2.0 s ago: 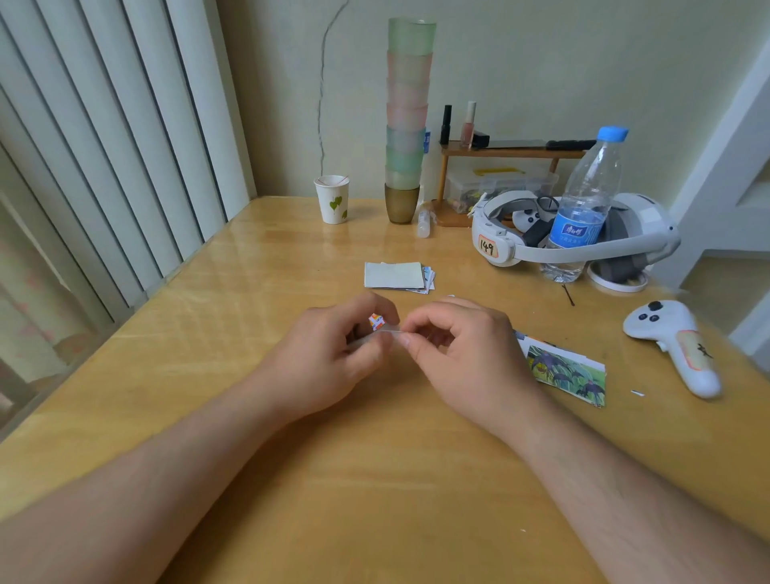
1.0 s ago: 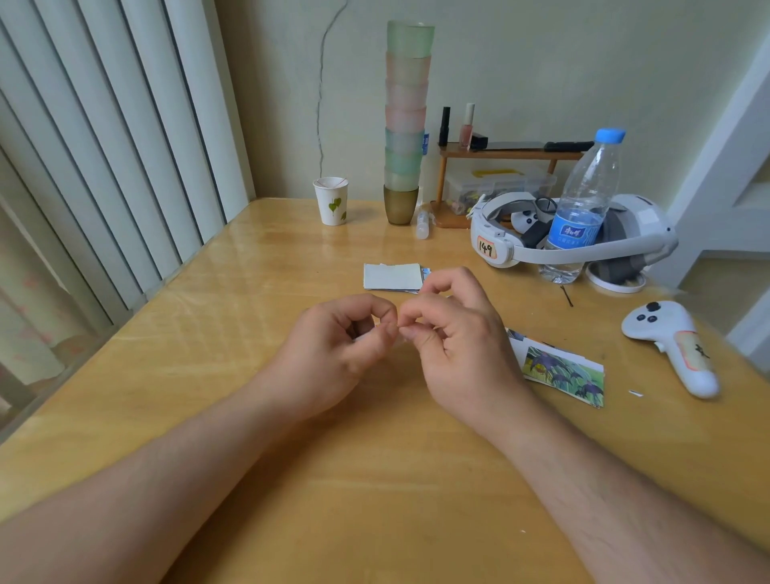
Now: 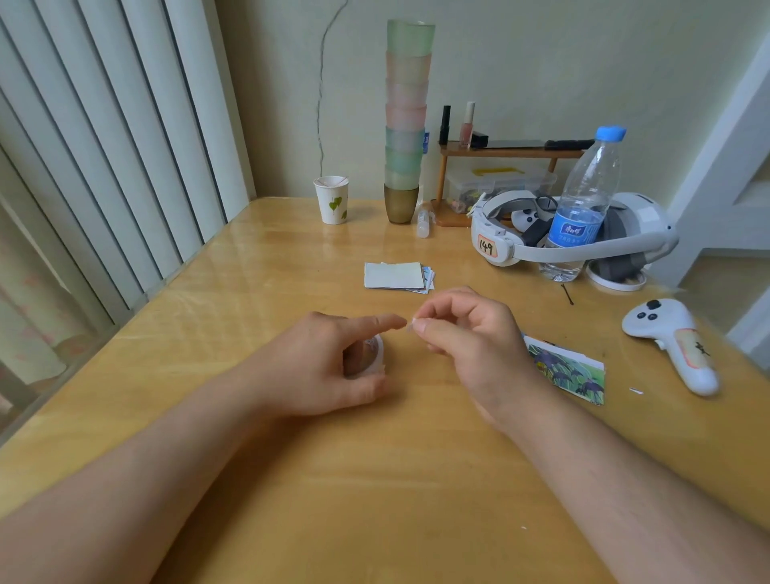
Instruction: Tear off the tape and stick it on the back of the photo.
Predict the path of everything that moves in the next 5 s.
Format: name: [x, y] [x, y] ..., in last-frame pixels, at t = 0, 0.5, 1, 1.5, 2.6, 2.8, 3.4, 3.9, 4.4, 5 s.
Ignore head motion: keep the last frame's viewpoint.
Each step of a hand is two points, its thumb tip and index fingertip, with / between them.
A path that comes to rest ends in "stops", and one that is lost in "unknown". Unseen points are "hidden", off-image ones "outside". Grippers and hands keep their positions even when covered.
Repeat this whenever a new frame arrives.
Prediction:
roll of white double-sided tape: [361, 356] [376, 371] stops
small piece of white tape: [411, 321] [411, 293] [406, 286] [388, 287] [430, 291] [429, 305] [433, 282] [435, 288] stops
left hand: [387, 375]/[406, 319] [417, 319]/[433, 299] [406, 291]/[415, 293] [388, 289]/[399, 293] [372, 265]/[446, 298] [385, 283]/[449, 298] [403, 307]/[432, 286] [421, 332]/[429, 285] [424, 334]/[432, 284] [381, 280]/[444, 292]
right hand: [412, 325]/[412, 327] [416, 299]/[413, 288] [409, 293]/[404, 282] [427, 294]/[421, 266] [418, 290]/[423, 294] [438, 287]/[421, 295] [433, 294]/[430, 305] [434, 295]/[430, 306] [432, 298]/[430, 308] [429, 296]/[434, 301]

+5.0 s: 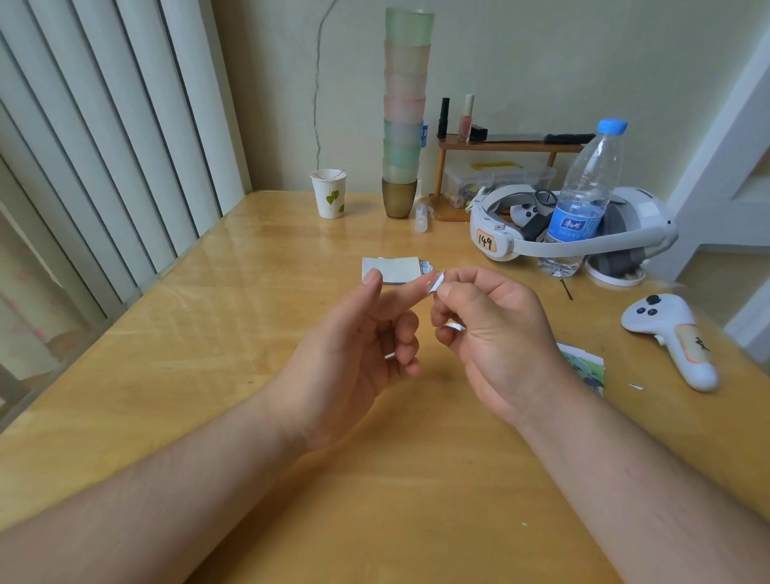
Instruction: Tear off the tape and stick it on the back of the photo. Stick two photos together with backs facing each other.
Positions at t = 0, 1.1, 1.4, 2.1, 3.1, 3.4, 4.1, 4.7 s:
small piece of white tape: [437, 283] [469, 322] [463, 328] [463, 328] [463, 328] [463, 328] hidden hidden
photo of purple irises: [582, 367] hidden hidden [565, 366] [576, 354] [573, 347] [443, 294] [417, 332]
left hand: [380, 274]/[444, 286] [325, 251]/[396, 270] [332, 253]/[405, 277] [377, 275]/[455, 316] [376, 275]/[452, 314] [374, 273]/[450, 313] [396, 286]/[422, 279] [374, 322]/[409, 255]
right hand: [429, 290]/[434, 296] [480, 311]/[462, 317] [497, 310]/[461, 311] [524, 373]/[540, 338] [544, 353]/[536, 329] [534, 320]/[537, 308] [462, 285]/[469, 284] [432, 316]/[407, 303]

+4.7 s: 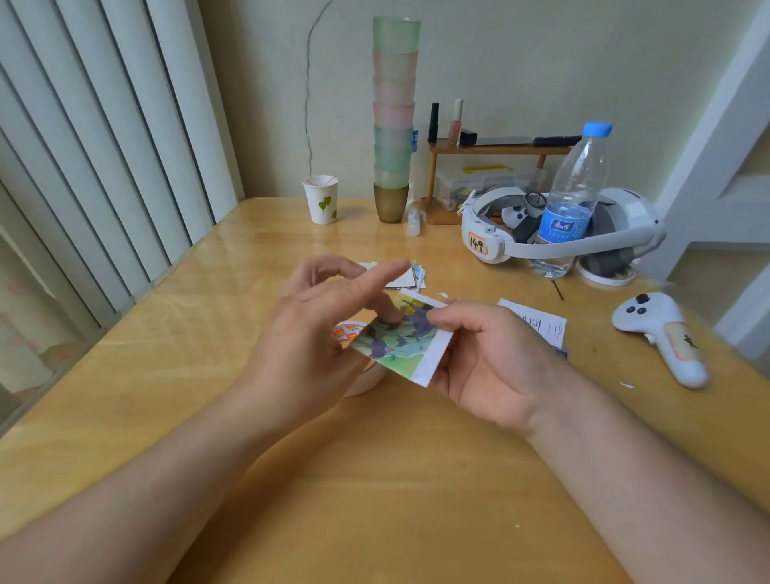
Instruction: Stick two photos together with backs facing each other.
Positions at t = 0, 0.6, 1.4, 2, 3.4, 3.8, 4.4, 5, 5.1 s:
photo of purple irises: [403, 337] [414, 332] [416, 329] [413, 331] [437, 301] [433, 301] [424, 326] stops
left hand: [365, 328]/[398, 260] [379, 354]/[415, 299] [389, 339]/[418, 308] [397, 329]/[420, 303] [422, 379]/[408, 259] [391, 375]/[364, 238] [396, 319]/[385, 308] [393, 328]/[387, 319] [393, 326]/[388, 317]
right hand: [422, 320]/[398, 307] [427, 317]/[419, 322] [432, 310]/[423, 304] [425, 325]/[404, 296] [428, 294]/[415, 283] [446, 302]/[441, 282] [449, 321]/[431, 307] [515, 357]/[526, 336] [516, 380]/[528, 346]

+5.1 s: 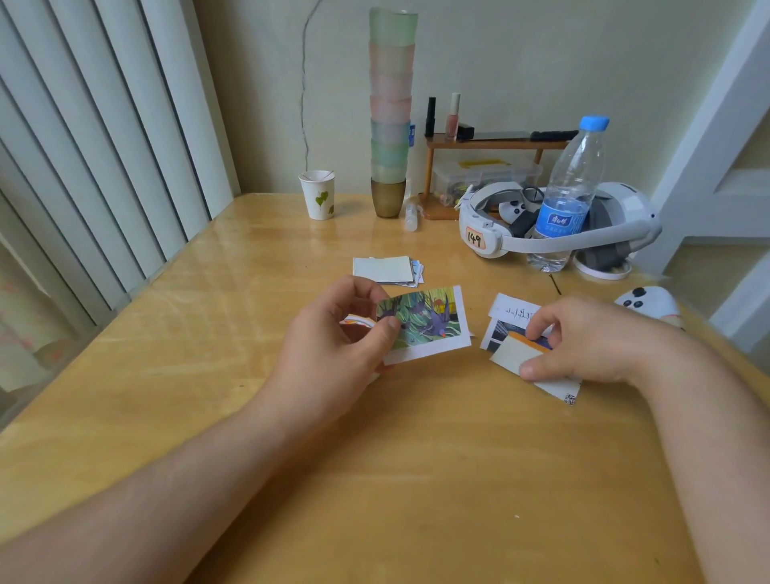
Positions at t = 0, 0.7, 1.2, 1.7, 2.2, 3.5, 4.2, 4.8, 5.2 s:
photo of purple irises: [422, 324] [419, 319] [407, 300] [399, 293] [392, 293] [377, 308] [380, 304] [383, 301] [377, 298]
white photo card with orange-striped back: [535, 367] [527, 312] [514, 264] [511, 270] [472, 272] [427, 306] [429, 308] [432, 308] [425, 305]
left hand: [392, 320]/[387, 311] [383, 310]/[390, 285] [368, 300]/[375, 271] [362, 294]/[366, 267] [359, 295]/[363, 271] [370, 301]/[383, 279] [372, 300]/[389, 281] [384, 305]/[388, 280] [376, 303]/[379, 276]
right hand: [515, 373]/[526, 340] [521, 302]/[511, 278] [537, 252]/[545, 234] [528, 264]/[510, 238] [506, 267]/[487, 265] [449, 298]/[461, 293] [447, 300]/[460, 293] [451, 299]/[460, 295] [443, 300]/[459, 292]

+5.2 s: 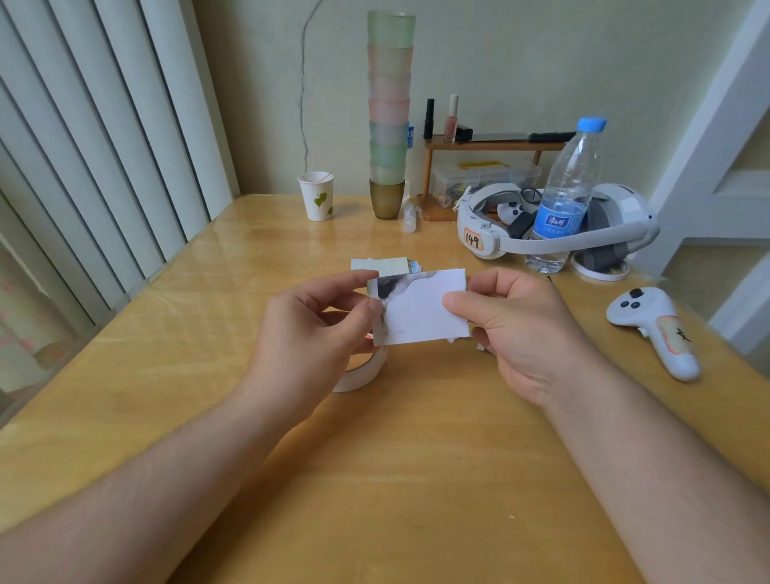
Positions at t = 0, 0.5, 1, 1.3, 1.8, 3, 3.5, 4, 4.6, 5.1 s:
photo of purple irises: [373, 299] [375, 298] [373, 298] [374, 300] [403, 313] [395, 315] [403, 321] [402, 322] [407, 297] [392, 245]
white photo card with orange-striped back: [421, 306] [425, 308] [425, 310] [423, 312] [410, 312] [401, 315] [407, 321] [406, 322] [412, 297] [397, 245]
left hand: [372, 304]/[375, 276] [371, 303]/[376, 278] [371, 306]/[378, 283] [372, 310]/[375, 270] [395, 306]/[409, 303] [386, 300]/[404, 308] [393, 314]/[374, 351] [360, 284]/[364, 340] [389, 299]/[373, 340] [362, 248]/[361, 275]
right hand: [439, 301]/[455, 293] [442, 298]/[456, 292] [437, 301]/[431, 280] [419, 314]/[418, 291] [411, 316]/[408, 292] [409, 298]/[404, 336] [414, 302]/[415, 342] [428, 287]/[430, 334] [419, 297]/[422, 316] [431, 244]/[447, 283]

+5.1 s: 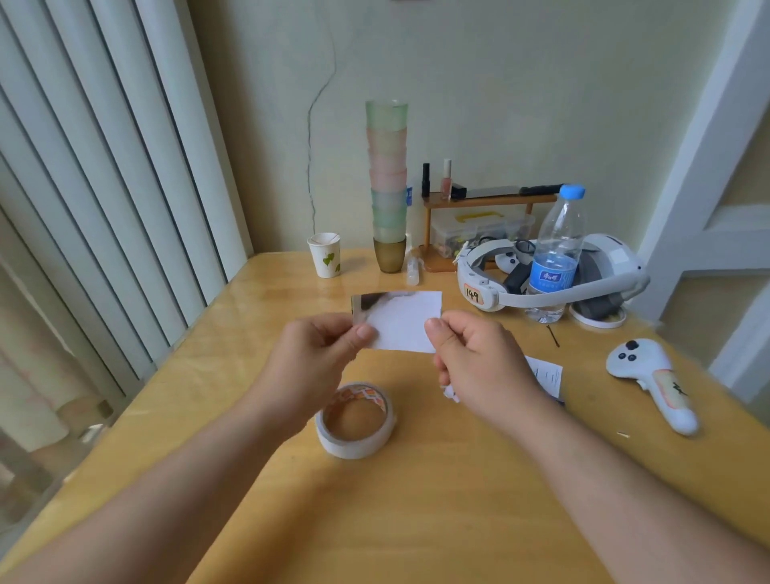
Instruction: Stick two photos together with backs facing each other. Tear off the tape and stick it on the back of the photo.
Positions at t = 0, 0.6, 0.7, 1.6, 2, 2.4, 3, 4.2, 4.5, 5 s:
roll of white double-sided tape: [355, 420] [355, 420] [355, 420] [371, 418] [367, 404] [358, 410] [357, 405] [357, 410] [338, 403] [347, 445]
white photo card with orange-striped back: [401, 320] [390, 323] [389, 326] stops
small piece of white tape: hidden hidden hidden hidden hidden hidden hidden [386, 395] [398, 380] [393, 376]
left hand: [370, 325]/[369, 353] [368, 322]/[363, 319] [368, 326]/[360, 315] [390, 445]/[383, 415] [380, 411]/[373, 379] [375, 417]/[379, 407] [382, 403]/[380, 406] [363, 361]/[362, 373] [352, 392]/[364, 367] [368, 399]/[399, 364]
right hand: [431, 319]/[448, 354] [409, 310]/[427, 328] [410, 319]/[428, 331] [405, 390]/[381, 395] [387, 411]/[390, 410] [384, 418]/[392, 422] [390, 407]/[390, 399] [393, 393]/[393, 400] [397, 385]/[397, 385] [398, 378]/[396, 371]

